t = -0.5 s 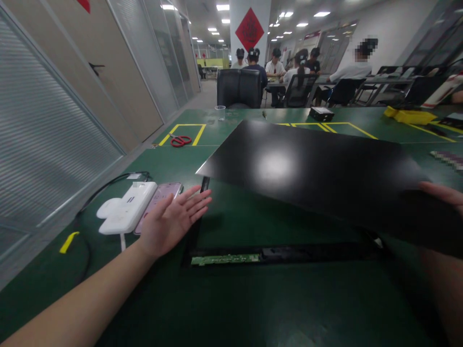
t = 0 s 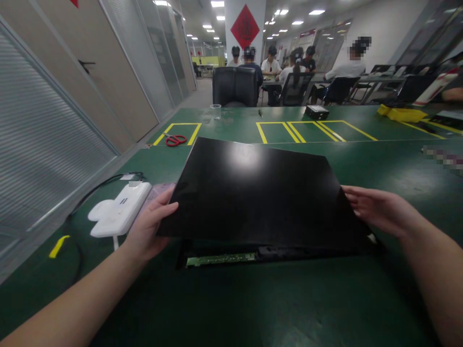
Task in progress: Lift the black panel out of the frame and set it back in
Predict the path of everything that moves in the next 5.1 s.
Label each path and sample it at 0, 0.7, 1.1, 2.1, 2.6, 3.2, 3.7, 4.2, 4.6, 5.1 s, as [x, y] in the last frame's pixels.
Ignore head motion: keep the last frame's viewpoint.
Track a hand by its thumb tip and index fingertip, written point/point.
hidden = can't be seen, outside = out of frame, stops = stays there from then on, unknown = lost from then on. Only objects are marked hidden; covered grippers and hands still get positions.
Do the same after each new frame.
black flat panel: [262, 193] [265, 199] [266, 200] stops
left hand: [185, 203]/[192, 188] [191, 216]/[189, 201] [196, 218]/[194, 203] [205, 217]/[201, 204] [205, 216]/[206, 195] [206, 218]/[203, 195] [206, 220]/[202, 197] [205, 219]/[203, 196] stops
right hand: [347, 194]/[337, 188] [345, 194]/[343, 184] [344, 194]/[342, 184] [344, 193]/[341, 187] [338, 195]/[336, 190] [336, 198]/[333, 194] [335, 199]/[332, 196] [333, 199]/[331, 196] [333, 201]/[330, 198] [338, 199]/[334, 186]

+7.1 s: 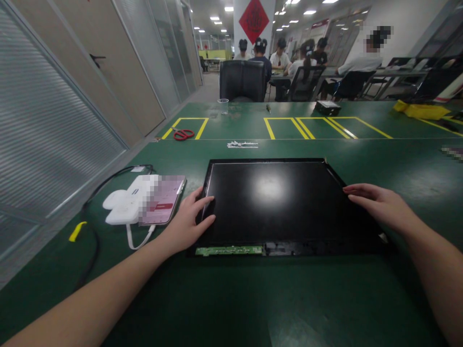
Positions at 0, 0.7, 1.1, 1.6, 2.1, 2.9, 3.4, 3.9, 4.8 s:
left hand: [212, 215]/[213, 199] [209, 240]/[221, 234] [209, 239]/[222, 239] [210, 238]/[224, 240] [211, 229]/[222, 219] [201, 209]/[209, 202] [202, 210]/[210, 202] unknown

